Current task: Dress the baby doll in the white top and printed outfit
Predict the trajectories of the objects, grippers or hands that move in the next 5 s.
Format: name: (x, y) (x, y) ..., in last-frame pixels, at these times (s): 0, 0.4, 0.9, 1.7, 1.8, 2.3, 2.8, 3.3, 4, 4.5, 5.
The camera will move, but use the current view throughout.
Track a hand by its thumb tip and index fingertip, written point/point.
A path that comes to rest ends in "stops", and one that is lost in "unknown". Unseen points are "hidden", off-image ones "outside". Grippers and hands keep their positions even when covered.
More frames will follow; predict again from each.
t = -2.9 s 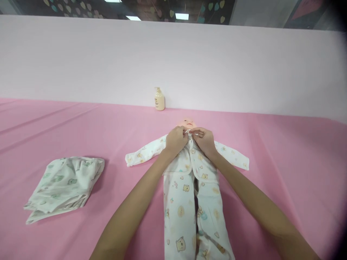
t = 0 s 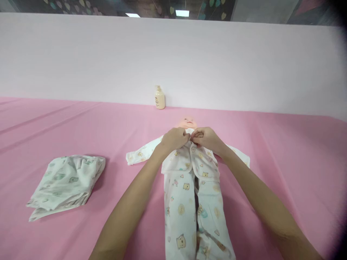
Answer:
white printed baby top: (190, 153) (191, 154) (191, 153) (191, 156) (191, 156) (191, 157) (192, 155) (192, 153) (186, 144) stops
white bear-print baby pants: (195, 209) (195, 209) (195, 209) (195, 209) (195, 209) (195, 209) (195, 209) (195, 209) (195, 209) (195, 220) outside
left hand: (187, 135)/(183, 141) (188, 133)/(184, 139) (188, 133)/(186, 140) (187, 152)/(189, 156) (186, 152)/(187, 155) (187, 151)/(185, 154) (187, 150)/(185, 153) (186, 144)/(186, 145) (141, 133)/(143, 131) (191, 167)/(191, 142) (189, 172)/(178, 166)
right hand: (193, 141)/(192, 140) (193, 139)/(192, 133) (193, 138)/(193, 133) (196, 150)/(194, 152) (196, 150)/(194, 152) (200, 150)/(201, 156) (196, 150)/(194, 152) (192, 141)/(193, 147) (231, 127)/(230, 123) (184, 144)/(185, 135) (195, 174)/(194, 160)

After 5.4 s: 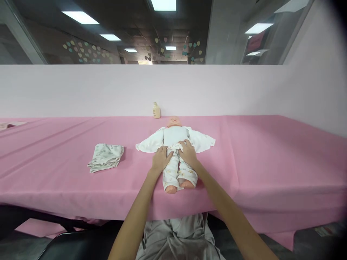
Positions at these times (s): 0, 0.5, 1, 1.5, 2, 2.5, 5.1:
white bear-print baby pants: (179, 168) (180, 168) (180, 169) (180, 168) (177, 171) (181, 174) (219, 221)
left hand: (173, 151)/(168, 149) (175, 153)/(172, 152) (180, 170)/(171, 154) (175, 163)/(174, 160) (177, 182)/(172, 164) (184, 195)/(175, 169) (187, 197)/(182, 195)
right hand: (181, 149)/(179, 143) (184, 150)/(184, 150) (183, 168)/(185, 155) (185, 165)/(185, 158) (184, 174)/(188, 161) (187, 188)/(191, 164) (257, 209)/(259, 206)

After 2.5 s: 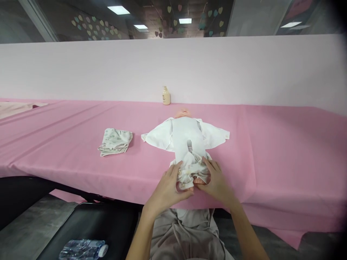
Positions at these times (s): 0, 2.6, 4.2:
white bear-print baby pants: (191, 170) (238, 233) (256, 196)
left hand: (192, 192)/(184, 162) (200, 205)/(193, 200) (245, 252)/(245, 233)
right hand: (196, 182)/(201, 158) (302, 239)/(302, 234) (266, 160)/(281, 164)

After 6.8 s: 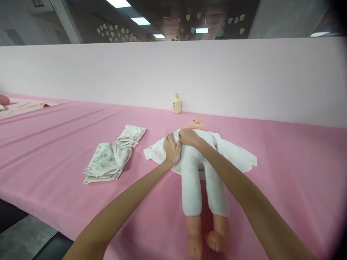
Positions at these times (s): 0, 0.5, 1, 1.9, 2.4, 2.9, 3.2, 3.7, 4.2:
baby doll with white cloth body: (199, 149) (196, 150) (200, 149) (204, 151) (196, 143) (187, 134) (171, 120) (162, 124) (159, 131)
white printed baby top: (201, 153) (199, 154) (203, 156) (199, 154) (199, 157) (198, 160) (207, 157) stops
left hand: (178, 141)/(174, 135) (175, 142)/(178, 133) (161, 146)/(168, 140) unknown
right hand: (182, 138)/(181, 139) (177, 143)/(176, 137) (186, 136)/(184, 130) (196, 131)/(194, 127) (218, 152)/(219, 142) (226, 152)/(228, 144) (210, 151)/(206, 147) (171, 126)/(170, 124) (165, 127)/(165, 128)

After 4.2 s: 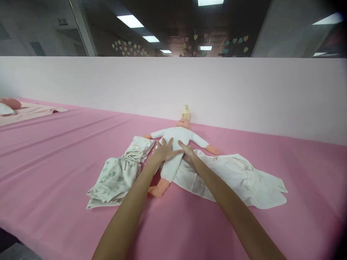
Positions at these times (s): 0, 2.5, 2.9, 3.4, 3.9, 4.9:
baby doll with white cloth body: (175, 146) (205, 205) stops
white printed baby top: (227, 180) hidden hidden hidden outside hidden

